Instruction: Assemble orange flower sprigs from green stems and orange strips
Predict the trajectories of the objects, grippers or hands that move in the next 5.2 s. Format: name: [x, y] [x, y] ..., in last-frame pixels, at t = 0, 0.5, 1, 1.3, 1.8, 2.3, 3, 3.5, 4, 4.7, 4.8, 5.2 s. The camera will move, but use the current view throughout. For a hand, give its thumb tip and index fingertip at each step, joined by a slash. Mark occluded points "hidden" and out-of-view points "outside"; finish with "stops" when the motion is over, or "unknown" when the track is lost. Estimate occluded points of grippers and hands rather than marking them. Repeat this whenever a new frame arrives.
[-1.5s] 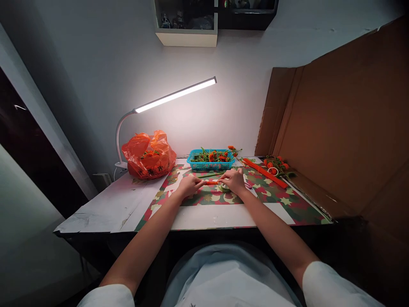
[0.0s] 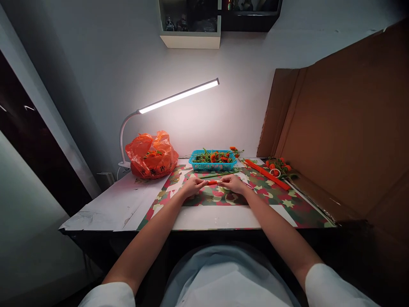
right hand: [217, 183]/[218, 187] [218, 180]/[220, 184] [216, 175]/[216, 177] [217, 179]/[219, 182] [219, 181]/[222, 184] [218, 174]/[219, 178] [222, 189]/[224, 189] [222, 183]/[223, 185] [222, 171]/[222, 176] [220, 174]/[220, 172] [220, 176]/[220, 174] [220, 177]/[222, 175]

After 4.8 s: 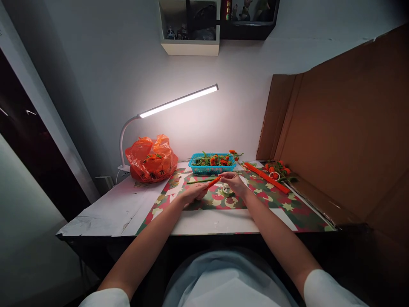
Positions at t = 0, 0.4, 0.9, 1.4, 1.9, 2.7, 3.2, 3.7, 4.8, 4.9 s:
left hand: [210, 182]/[203, 190] [212, 186]/[200, 194] [210, 183]/[200, 191] [213, 186]/[200, 195] [210, 180]/[207, 190] [205, 180]/[203, 180] [210, 186]/[207, 191] [209, 186]/[208, 190] [211, 185]/[211, 191] [211, 185]/[211, 191]
right hand: [220, 179]/[219, 177] [220, 180]/[221, 179] [214, 181]/[215, 182] [217, 183]/[219, 183] [219, 176]/[221, 177] [221, 177]/[222, 176] [223, 175]/[224, 175] [224, 175]/[226, 176] [215, 184]/[215, 184] [214, 186]/[214, 185]

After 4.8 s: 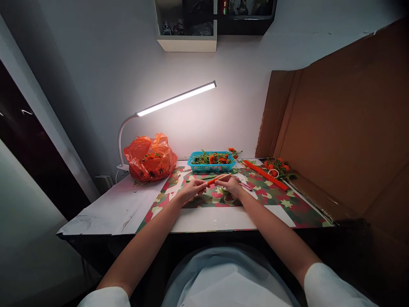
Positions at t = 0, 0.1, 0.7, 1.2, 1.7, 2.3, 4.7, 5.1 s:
short orange paper tube: [212, 182] [212, 182] [211, 180] [210, 177] [207, 176] stops
left hand: [210, 183]/[210, 189] [210, 183]/[211, 189] [209, 182]/[208, 189] [201, 177]/[202, 176] [207, 178]/[210, 176] [209, 179]/[206, 185] stops
right hand: [214, 182]/[214, 182] [213, 184]/[213, 183] [214, 182]/[214, 181] [219, 175]/[219, 180] [212, 179]/[213, 186] [202, 188]/[204, 192] unknown

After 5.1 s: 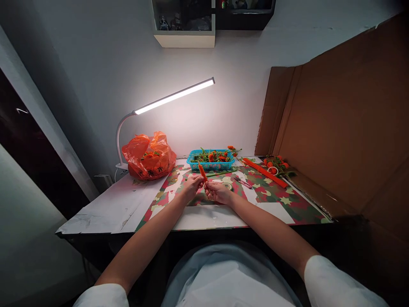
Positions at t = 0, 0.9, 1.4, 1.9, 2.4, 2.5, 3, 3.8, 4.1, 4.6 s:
left hand: [205, 177]/[204, 182] [205, 177]/[206, 181] [205, 178]/[205, 181] [205, 178]/[204, 182] [207, 176]/[207, 181] [207, 176]/[207, 182] [203, 172]/[204, 177] [198, 167]/[202, 172] [192, 166]/[196, 167] [195, 168]/[195, 173]

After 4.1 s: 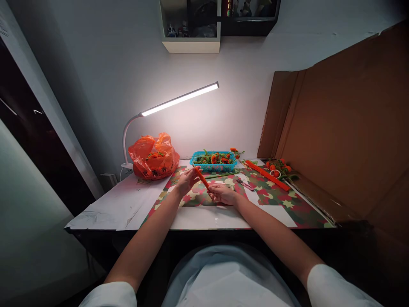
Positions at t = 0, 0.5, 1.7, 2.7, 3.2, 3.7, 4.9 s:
left hand: [195, 167]/[199, 168] [198, 169]/[198, 174] [211, 176]/[210, 181] [201, 169]/[202, 173] [209, 177]/[208, 178] [207, 173]/[208, 172] [208, 177]/[209, 176]

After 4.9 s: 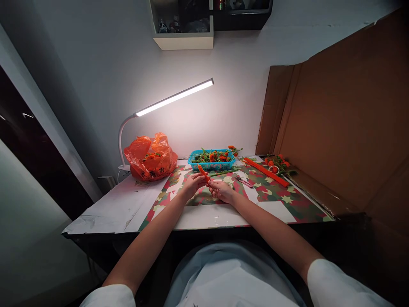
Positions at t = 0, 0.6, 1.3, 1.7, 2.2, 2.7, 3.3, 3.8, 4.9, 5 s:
short orange paper tube: [204, 174] [203, 174] [199, 173] [200, 170] [200, 169] [199, 169] [190, 174] [180, 173] stops
left hand: [207, 176]/[208, 174] [207, 176]/[207, 176] [202, 171]/[202, 173] [203, 172]/[205, 172] [209, 179]/[210, 180] [206, 176]/[207, 177] [183, 166]/[191, 174] [173, 166]/[179, 174] [175, 168]/[177, 167] [177, 167]/[179, 166]
right hand: [206, 180]/[207, 185] [205, 182]/[207, 187] [207, 181]/[203, 186] [207, 180]/[207, 186] [206, 179]/[207, 184] [205, 179]/[208, 186] [202, 187]/[207, 192] [201, 191]/[205, 194] [219, 179]/[218, 178] [216, 178]/[215, 178]

